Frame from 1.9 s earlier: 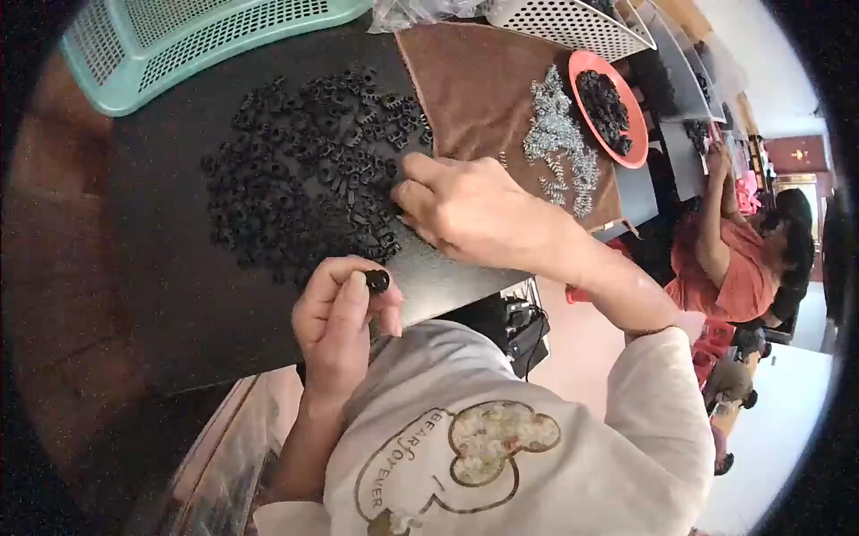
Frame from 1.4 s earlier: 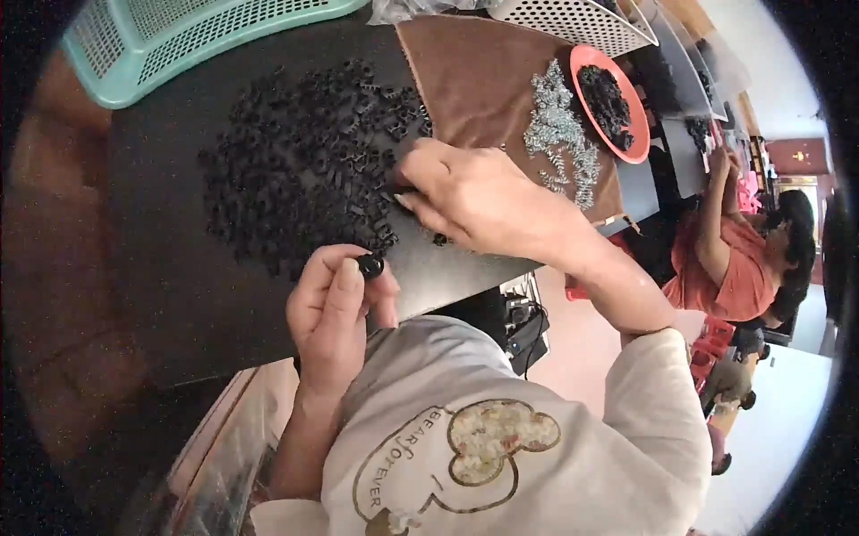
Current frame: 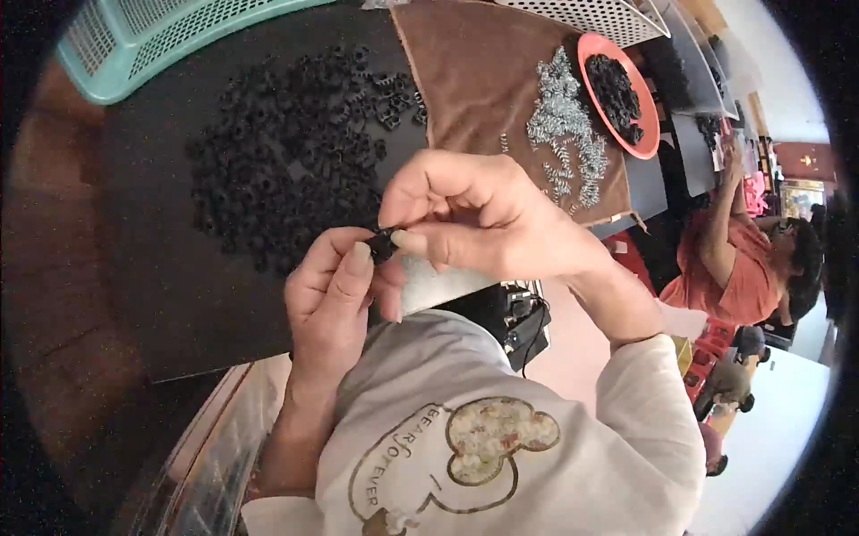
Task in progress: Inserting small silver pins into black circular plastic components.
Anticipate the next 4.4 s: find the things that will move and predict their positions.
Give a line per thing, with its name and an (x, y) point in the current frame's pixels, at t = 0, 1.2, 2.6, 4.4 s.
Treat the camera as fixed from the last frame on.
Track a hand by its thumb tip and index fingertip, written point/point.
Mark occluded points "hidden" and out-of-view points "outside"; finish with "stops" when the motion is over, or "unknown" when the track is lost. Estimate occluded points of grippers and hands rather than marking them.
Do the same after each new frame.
black round plastic housing: (378, 248) (401, 284) (411, 276) (548, 192)
small black plastic insert: (391, 239) (410, 281) hidden (555, 179)
left hand: (352, 251)/(379, 239) (385, 278)/(401, 277) (398, 271)/(418, 275) (373, 260)/(401, 268)
right hand: (411, 250)/(394, 232) (421, 283)/(398, 260) (425, 299)/(443, 264) (540, 210)/(568, 171)

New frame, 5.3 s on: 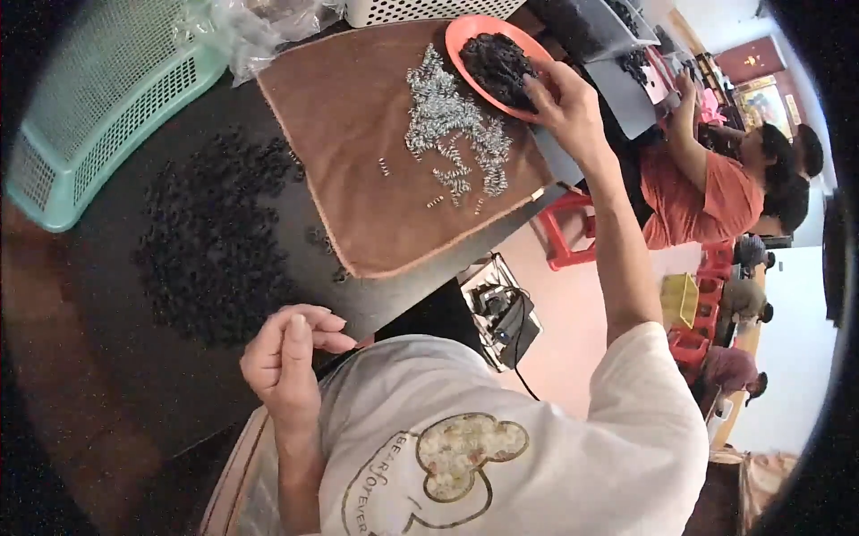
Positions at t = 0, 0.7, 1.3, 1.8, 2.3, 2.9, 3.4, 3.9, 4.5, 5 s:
black round plastic housing: hidden hidden hidden hidden hidden hidden (263, 284) (285, 318) (285, 320) (284, 332)
left hand: (289, 317)/(317, 315) (300, 320)/(324, 317) (301, 321)/(328, 321) (300, 322)/(327, 323) (300, 324)/(326, 325) (299, 321)/(328, 323) (294, 321)/(258, 279) (282, 331)/(282, 298) (272, 326)/(285, 302) (265, 330)/(289, 310)
right hand: (525, 84)/(534, 63) (292, 214)/(284, 203) (296, 186)/(296, 171) (283, 161)/(272, 146) (276, 160)/(264, 147) (268, 166)/(260, 150) (265, 285)/(267, 263) (273, 297)/(280, 305) (295, 322)/(292, 305) (318, 328)/(295, 315)

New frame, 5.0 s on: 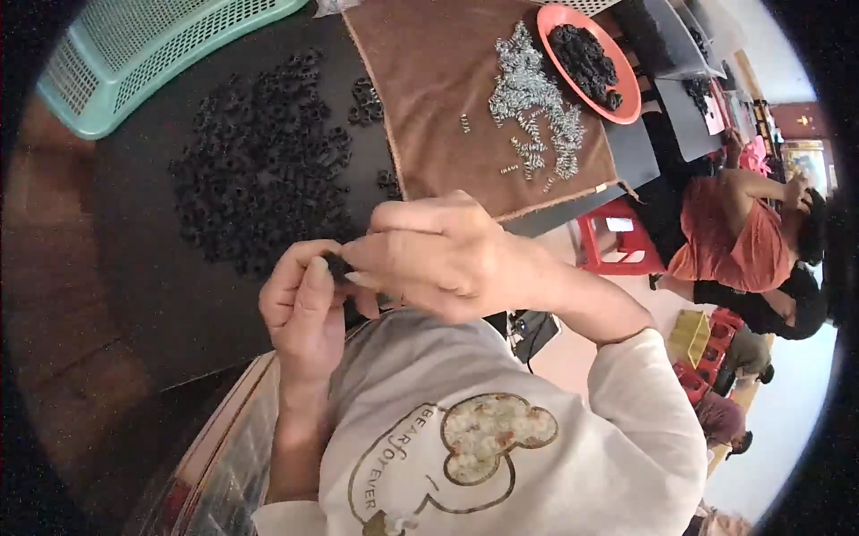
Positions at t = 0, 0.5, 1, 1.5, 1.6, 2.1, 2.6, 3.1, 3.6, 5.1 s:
black round plastic housing: (337, 268) (354, 260) (351, 264) (360, 257) (360, 256) (367, 264) (360, 268) (361, 277) (361, 275) (368, 273)
small silver spring: (464, 123) (464, 123) (464, 123) (434, 170) (427, 182) (383, 256) (374, 246) hidden hidden (373, 272)
left hand: (314, 263)/(343, 248) (330, 260)/(354, 246) (334, 263)/(362, 258) (349, 260)/(371, 254) (349, 261)/(371, 253) (351, 265)/(369, 254) (346, 268)/(366, 252) (345, 272)/(366, 257) (335, 267)/(366, 258) (340, 271)/(371, 267)
right hand: (378, 270)/(358, 250) (379, 286)/(352, 236) (490, 146)/(491, 131) (481, 136)/(480, 118) (483, 135)/(480, 116) (391, 239)/(393, 234) (370, 238)/(375, 241) (369, 270)/(368, 259) (375, 292)/(356, 256) (339, 84)/(316, 79)

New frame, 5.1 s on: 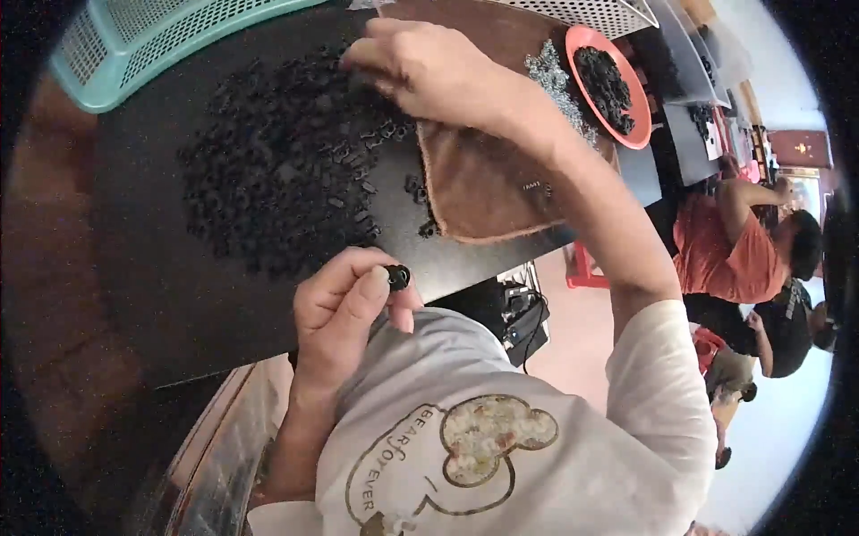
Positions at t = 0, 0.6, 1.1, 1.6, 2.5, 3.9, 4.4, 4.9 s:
black round plastic housing: (397, 277) (410, 257) (399, 262) (399, 270) (389, 272) (395, 264) (401, 273) (408, 279)
small silver spring: (403, 277) (415, 257) (404, 262) (404, 270) (393, 272) hidden hidden hidden
small black plastic insert: hidden hidden hidden hidden hidden (406, 254) (408, 266) (414, 275)
left hand: (371, 275)/(399, 271) (388, 254)/(413, 255) (377, 258)/(405, 263) (374, 268)/(401, 268) (365, 271)/(395, 273) (369, 261)/(393, 252) (380, 268)/(407, 265) (390, 280)/(406, 263)
right hand: (372, 82)/(348, 73) (403, 112)/(388, 95) (418, 102)/(396, 86) (374, 107)/(362, 92) (371, 151)/(361, 130) (425, 256)/(414, 249) (423, 269)/(406, 255) (432, 274)/(413, 263)

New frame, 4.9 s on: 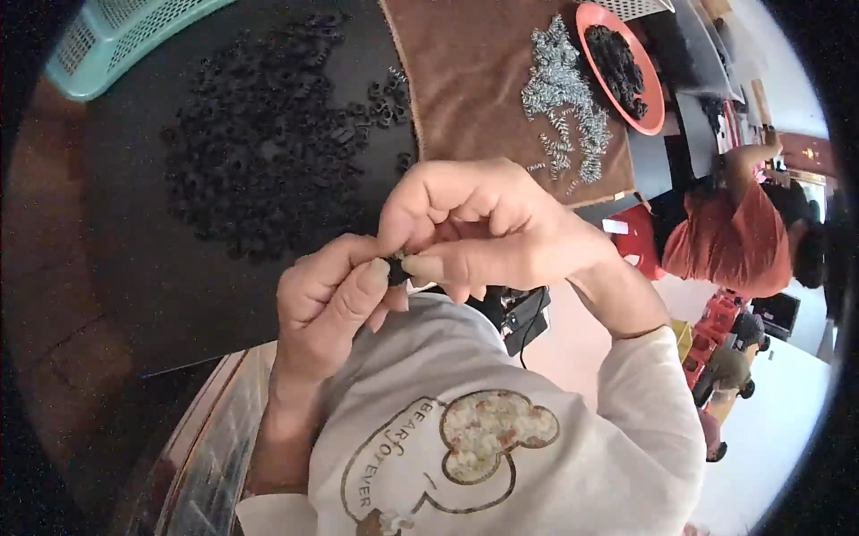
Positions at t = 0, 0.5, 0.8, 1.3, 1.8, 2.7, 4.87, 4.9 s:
black round plastic housing: (395, 271) (392, 270) (391, 268) (384, 261) (379, 252) (411, 282) hidden hidden
small black plastic insert: (401, 265) (399, 267) (396, 265) (390, 259) (385, 247) (407, 265) hidden hidden
left hand: (375, 271)/(395, 251) (376, 263)/(394, 259) (374, 260)/(388, 264) (368, 259)/(384, 256) (364, 251)/(380, 248) (396, 272)/(397, 296) (399, 269)/(408, 292) (399, 270)/(409, 292)
right hand: (420, 266)/(399, 254) (418, 270)/(379, 245) (421, 261)/(369, 221) (412, 254)/(370, 206) (402, 249)/(406, 257) (414, 311)/(431, 256) (436, 96)/(434, 75) (419, 87)/(415, 67)

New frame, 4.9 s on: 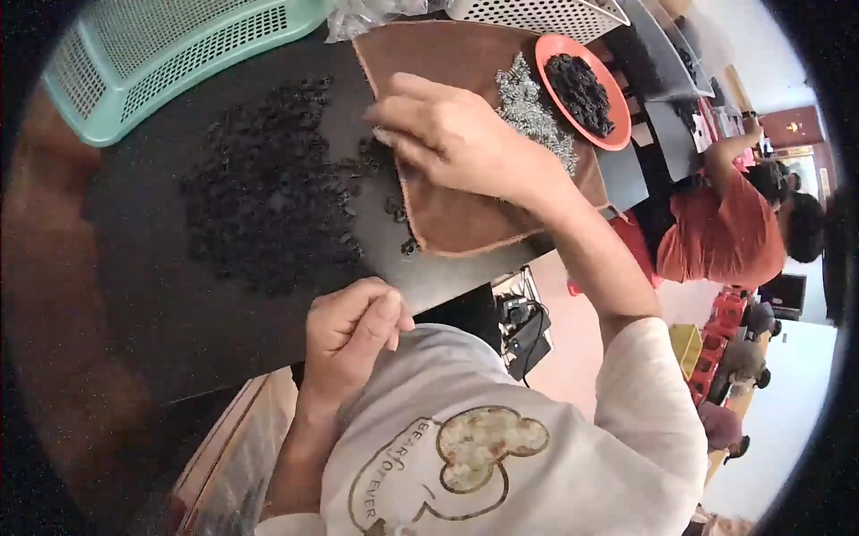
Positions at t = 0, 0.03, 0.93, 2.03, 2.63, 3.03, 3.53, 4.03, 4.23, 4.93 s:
black round plastic housing: hidden hidden hidden (348, 156) (354, 226) (361, 284) (379, 283) (391, 286) (389, 289) (389, 293)
small silver spring: (500, 195) (500, 195) (500, 195) (500, 195) (500, 195) (500, 195) (460, 231) (409, 278) (397, 284) hidden
left hand: (387, 296)/(398, 316) (387, 297)/(399, 316) (387, 296)/(398, 316) (377, 281)/(395, 303) (321, 270)/(361, 264) (347, 286)/(373, 275) (371, 288)/(392, 281) (382, 296)/(395, 278) stops
right hand: (406, 146)/(403, 127) (390, 140)/(386, 121) (355, 119)/(327, 112) (364, 160)/(348, 139) (383, 295)/(354, 257) (498, 208)/(492, 190) (526, 208)/(499, 184) (419, 260)/(415, 258) (398, 275)/(391, 278) (399, 283)/(386, 278)

